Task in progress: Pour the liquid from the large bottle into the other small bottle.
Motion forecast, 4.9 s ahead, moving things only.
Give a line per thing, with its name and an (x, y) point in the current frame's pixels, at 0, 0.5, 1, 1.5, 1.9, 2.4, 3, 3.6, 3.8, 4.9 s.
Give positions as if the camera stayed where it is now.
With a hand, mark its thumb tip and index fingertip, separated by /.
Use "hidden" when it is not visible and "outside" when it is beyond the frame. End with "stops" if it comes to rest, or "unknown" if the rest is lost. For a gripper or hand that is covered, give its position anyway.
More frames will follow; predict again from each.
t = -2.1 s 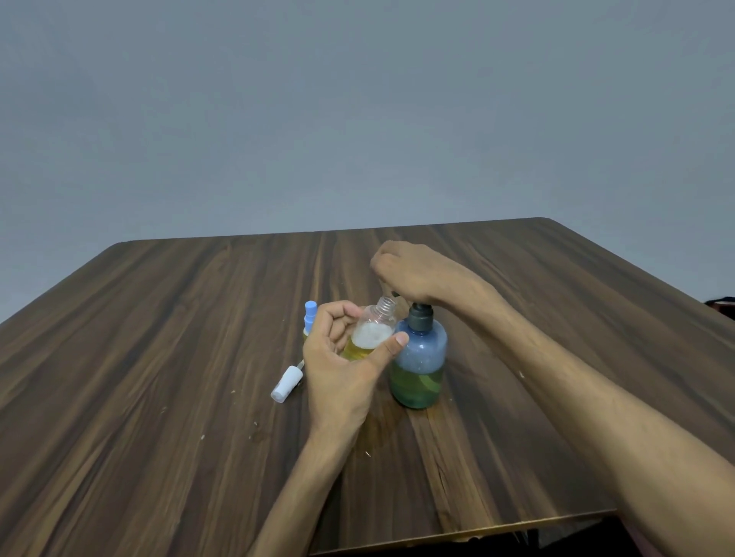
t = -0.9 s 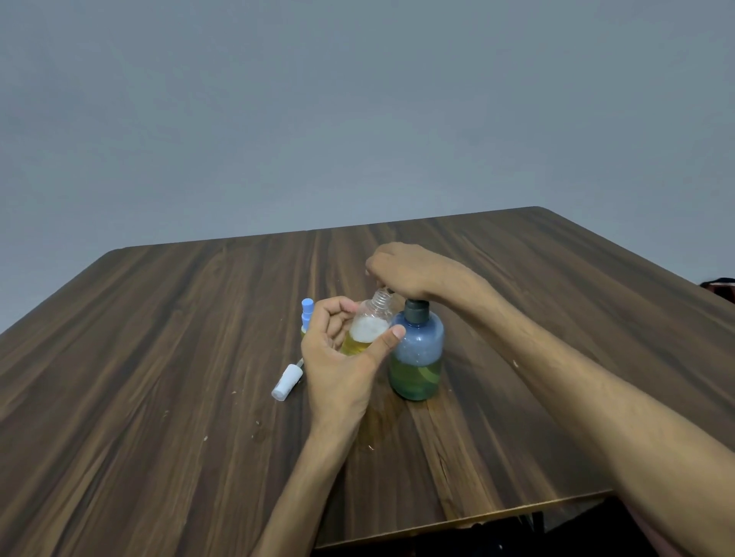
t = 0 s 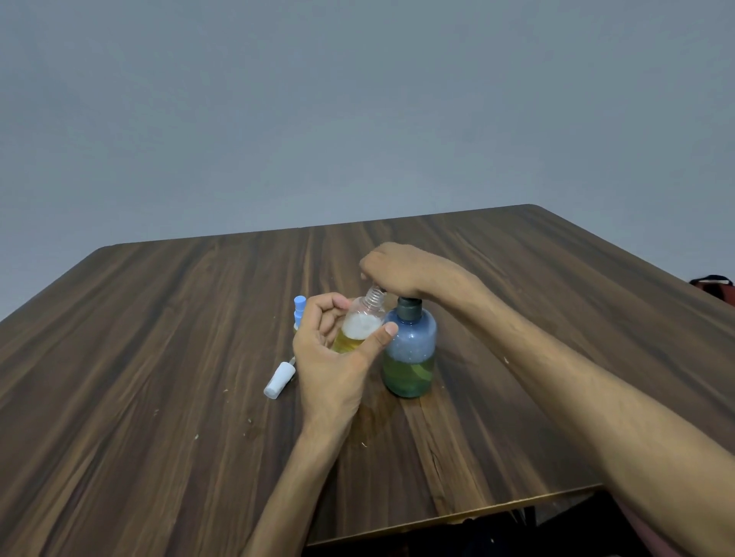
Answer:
right hand: (368, 263)/(373, 282) (364, 258)/(364, 284) (366, 254)/(366, 278) (365, 263)/(373, 283) (366, 258)/(373, 278) (365, 256)/(376, 281) (362, 246)/(372, 274) (366, 251)/(372, 276) stops

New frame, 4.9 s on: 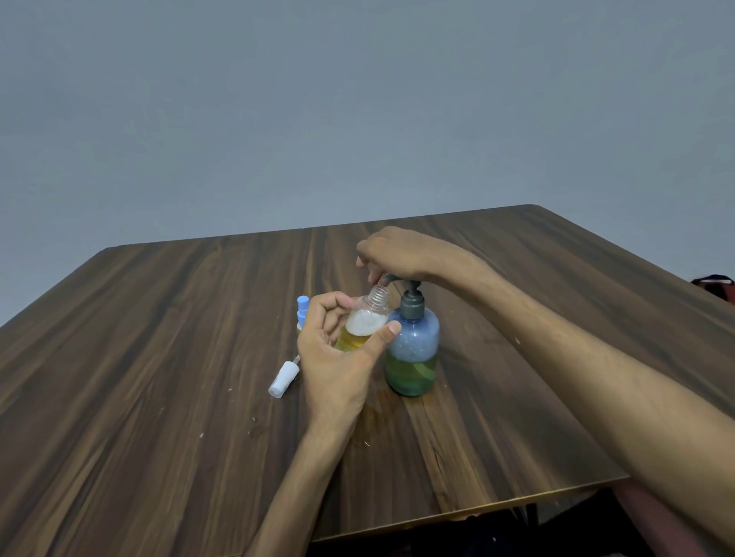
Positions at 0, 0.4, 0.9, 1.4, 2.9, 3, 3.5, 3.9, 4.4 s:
right hand: (365, 253)/(364, 275) (362, 267)/(361, 289) (363, 244)/(363, 267) (366, 255)/(364, 282) (370, 259)/(368, 286) (368, 264)/(367, 291) (366, 259)/(366, 283) (367, 261)/(368, 286) (370, 251)/(379, 275)

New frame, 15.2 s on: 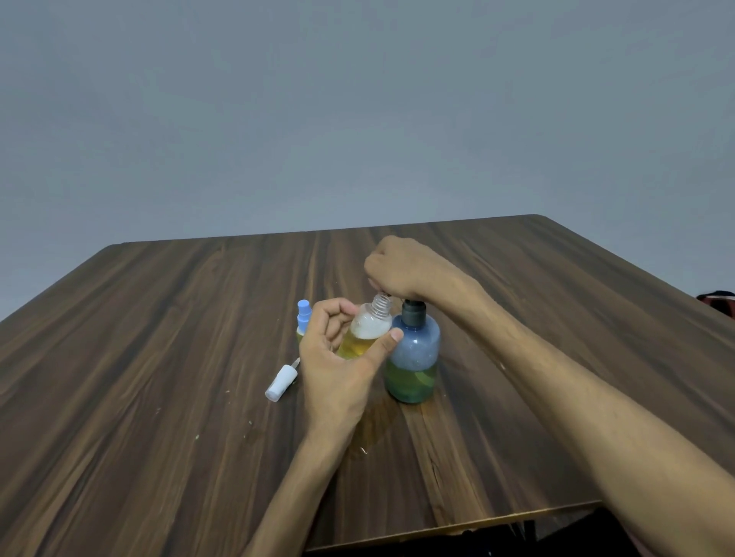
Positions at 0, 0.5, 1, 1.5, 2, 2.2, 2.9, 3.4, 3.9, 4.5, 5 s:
left hand: (397, 332)/(358, 313) (394, 336)/(356, 316) (397, 333)/(357, 314) (395, 328)/(365, 301) (401, 321)/(395, 303) (399, 326)/(396, 309) stops
right hand: (377, 267)/(380, 285) (376, 259)/(383, 278) (378, 269)/(381, 287) (375, 264)/(372, 286) (374, 265)/(384, 288) (372, 268)/(380, 290) (371, 270)/(379, 297) (368, 266)/(372, 299) (369, 263)/(371, 297) stops

